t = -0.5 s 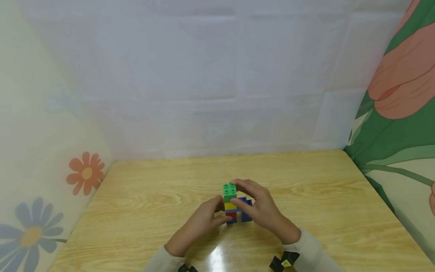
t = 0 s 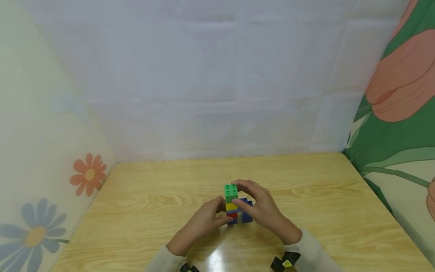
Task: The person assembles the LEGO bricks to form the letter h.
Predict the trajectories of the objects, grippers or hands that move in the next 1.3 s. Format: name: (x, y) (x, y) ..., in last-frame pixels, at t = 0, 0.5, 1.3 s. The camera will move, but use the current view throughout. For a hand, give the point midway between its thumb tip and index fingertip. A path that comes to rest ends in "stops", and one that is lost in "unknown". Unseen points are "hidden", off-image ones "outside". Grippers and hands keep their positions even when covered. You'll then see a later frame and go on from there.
left hand: (218, 211) (219, 210) (212, 200)
right hand: (219, 191) (226, 194) (231, 199)

